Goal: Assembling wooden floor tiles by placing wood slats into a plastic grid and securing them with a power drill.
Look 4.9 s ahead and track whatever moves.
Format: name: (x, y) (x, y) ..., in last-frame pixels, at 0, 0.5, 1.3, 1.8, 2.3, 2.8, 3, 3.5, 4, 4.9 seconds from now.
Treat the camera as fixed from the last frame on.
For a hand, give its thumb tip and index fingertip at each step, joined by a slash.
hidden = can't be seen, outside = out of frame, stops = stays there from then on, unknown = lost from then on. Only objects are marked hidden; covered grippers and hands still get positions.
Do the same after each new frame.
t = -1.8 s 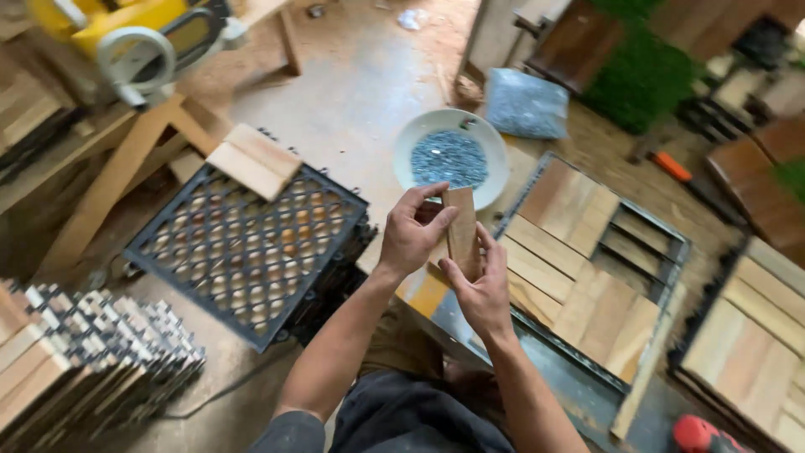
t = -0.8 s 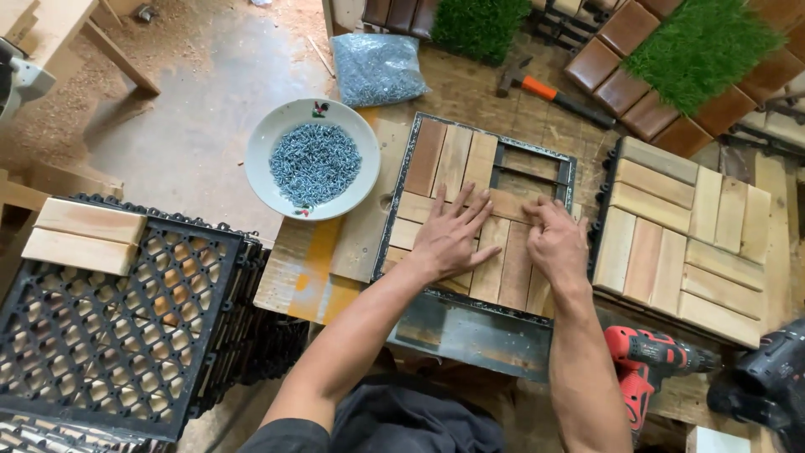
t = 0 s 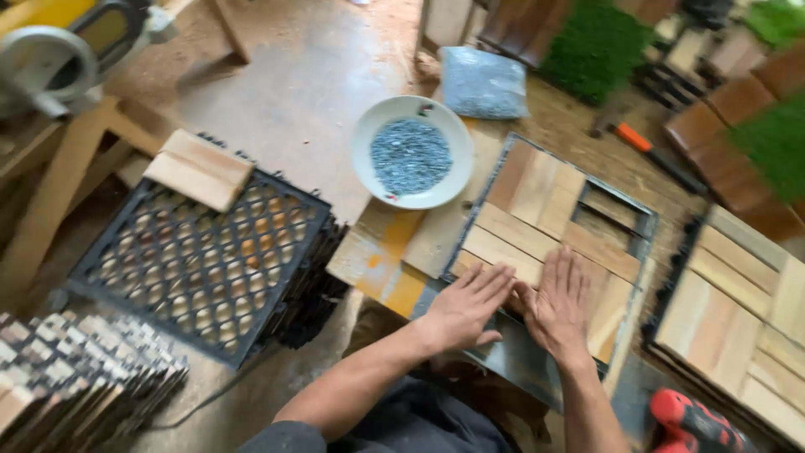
wooden slat: (190, 181) (183, 184) (250, 215) (551, 254) (603, 223) (601, 219) (613, 223) stops
wooden slat: (208, 156) (208, 156) (208, 156) (208, 156) (208, 156) (208, 156) (208, 156) (208, 156) (204, 161) (276, 219)
left hand: (502, 339)/(514, 282) (203, 201)/(168, 185) (222, 212)/(201, 190) (516, 248)/(538, 229) (582, 261)/(584, 214) (587, 274)/(584, 219) (569, 317)/(570, 256) (473, 321)/(475, 308) (240, 211)/(195, 195) (250, 215)/(223, 193)
right hand: (513, 282)/(551, 253) (267, 255)/(261, 217) (280, 242)/(274, 215) (555, 277)/(548, 250) (593, 237)/(605, 220) (590, 239)/(614, 218) (576, 248)/(606, 228) (468, 256)/(473, 228) (243, 206)/(234, 165) (327, 213)/(317, 206)

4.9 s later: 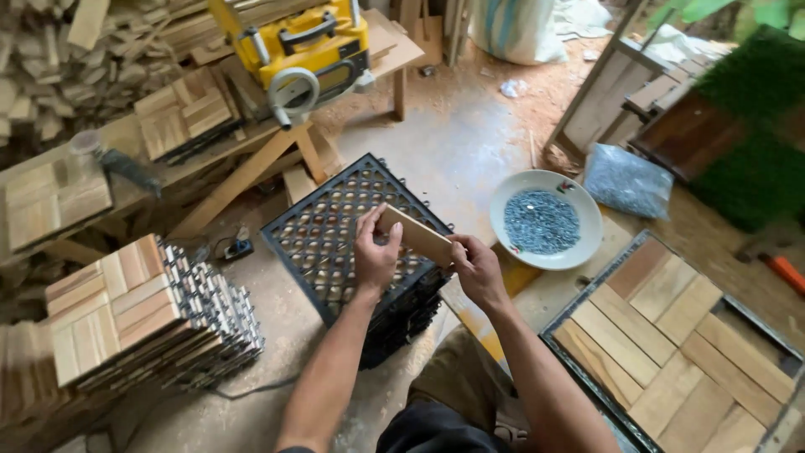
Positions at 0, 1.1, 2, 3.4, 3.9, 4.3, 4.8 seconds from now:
wooden slat: (416, 235) (756, 320) (754, 335) stops
left hand: (399, 226)/(385, 204) (733, 341)/(725, 302) (616, 426)/(639, 380) (636, 383)/(630, 308) (603, 432)/(635, 344) (656, 429)/(660, 340) (674, 401)/(669, 338)
right hand: (456, 243)/(448, 236) (736, 345)/(767, 340) (635, 395)/(686, 382) (657, 273)/(683, 264) (613, 371)/(637, 345) (682, 340)/(708, 328) (669, 274)/(682, 265)

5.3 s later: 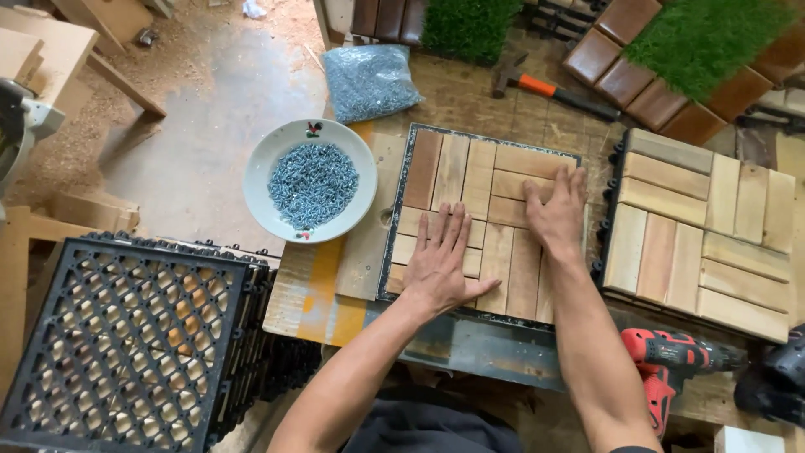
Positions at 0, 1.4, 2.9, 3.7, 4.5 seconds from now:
black plastic grid: (119, 342) (119, 342) (135, 298) (499, 242) (499, 220)
left hand: (500, 286)/(468, 217) (363, 353)/(342, 321) (177, 424)/(135, 388) (437, 261)/(410, 225) (438, 232)/(406, 198)
right hand: (526, 184)/(564, 168) (363, 322)/(361, 276) (380, 343)/(373, 299) (579, 338)/(591, 318) (566, 315)/(586, 299)

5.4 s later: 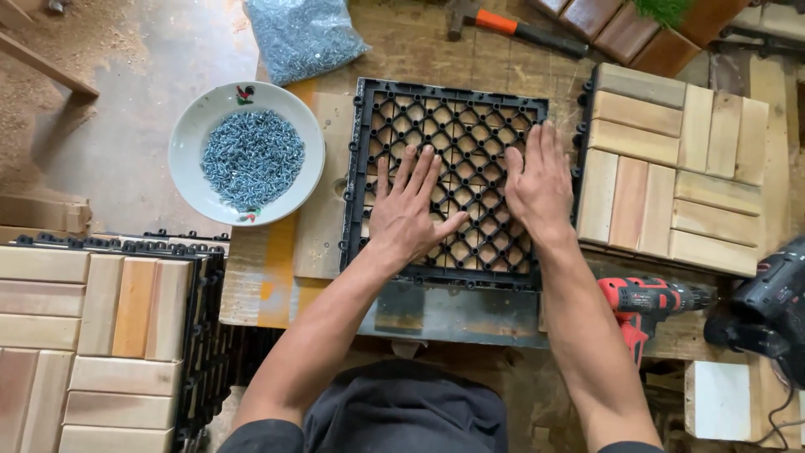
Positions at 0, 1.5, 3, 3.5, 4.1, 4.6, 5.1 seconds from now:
black plastic grid: (447, 182) (424, 168) stops
red and black cordless drill: (639, 303) (639, 303) (671, 310) (462, 298) (483, 309) (515, 291) (477, 209)
small metal screw: hidden hidden hidden (324, 207) (358, 228) (344, 250) (344, 237)
left hand: (470, 217)/(438, 158) (419, 297)/(394, 232) (250, 170)/(255, 164) (307, 216)/(313, 202) (345, 222)/(359, 226) (338, 240)/(372, 238) (400, 239)/(383, 178)
right hand: (508, 149)/(536, 127) (534, 328)/(562, 291) (623, 338)/(633, 293) (420, 344)/(447, 252) (448, 349)/(468, 264) (471, 346)/(489, 247) (423, 245)/(428, 231)

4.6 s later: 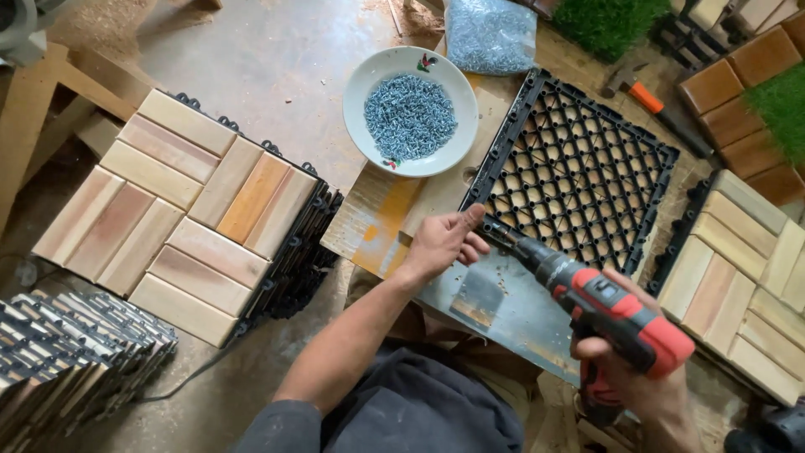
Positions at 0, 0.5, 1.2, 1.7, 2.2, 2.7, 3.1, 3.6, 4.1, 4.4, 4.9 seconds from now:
red and black cordless drill: (613, 321) (613, 231) (585, 196) (570, 211) (673, 350) (634, 371) (619, 366) (612, 372) (694, 287) (670, 254) (652, 223)
small metal screw: (475, 223) (494, 210) hidden hidden hidden hidden hidden hidden hidden hidden hidden
small metal screw: hidden hidden hidden hidden hidden hidden (539, 226) (536, 247) (560, 231) (551, 227) hidden
left hand: (480, 212)/(486, 225) (502, 238)/(507, 180) (500, 239)/(505, 178) (493, 236)/(503, 175) (414, 131)/(409, 131) (485, 151)/(482, 154) (538, 212)/(544, 224) (538, 229)/(540, 241) (545, 259)/(544, 190) stops
right hand: (581, 347)/(614, 272) (581, 242)/(580, 234) (542, 234)/(531, 189) (544, 262)/(520, 179) (675, 365)/(621, 324) (609, 385)/(636, 324) (590, 384)/(624, 319) (563, 387)/(617, 329) (651, 290)/(639, 246) (619, 260)/(612, 239) (599, 251)/(592, 231)

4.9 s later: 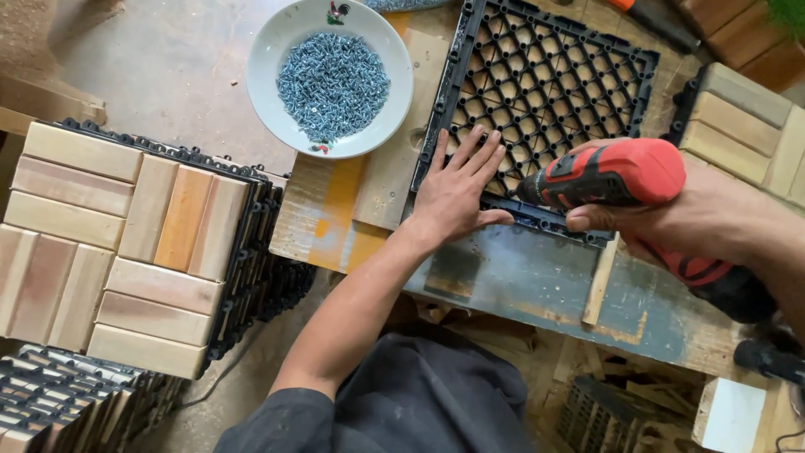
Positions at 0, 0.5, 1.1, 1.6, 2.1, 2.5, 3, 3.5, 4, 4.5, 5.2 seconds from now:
red and black cordless drill: (616, 182) (632, 205) (697, 295) (683, 327) (674, 330) (708, 295) (696, 226) (652, 182) (655, 215) (747, 317) (724, 318)
small metal screw: hidden hidden hidden (529, 181) (545, 206) (556, 199) (550, 203) hidden hidden hidden hidden
left hand: (517, 221)/(505, 146) (509, 204)/(504, 141) (357, 85)/(353, 88) (510, 167)/(518, 164) (537, 196)/(544, 198) (539, 184)/(543, 184) (539, 228)/(539, 145) (535, 230)/(534, 144) (539, 222)/(537, 145) (360, 94)/(351, 94) (418, 92)/(407, 78)
right hand: (561, 223)/(554, 197) (581, 244)/(576, 180) (728, 304)/(676, 275) (694, 341)/(637, 276) (644, 348)/(678, 284) (678, 305)/(704, 244) (656, 228)/(644, 197) (605, 205)/(606, 186) (616, 248)/(608, 191) (756, 324)/(726, 301) (720, 327)/(679, 294)

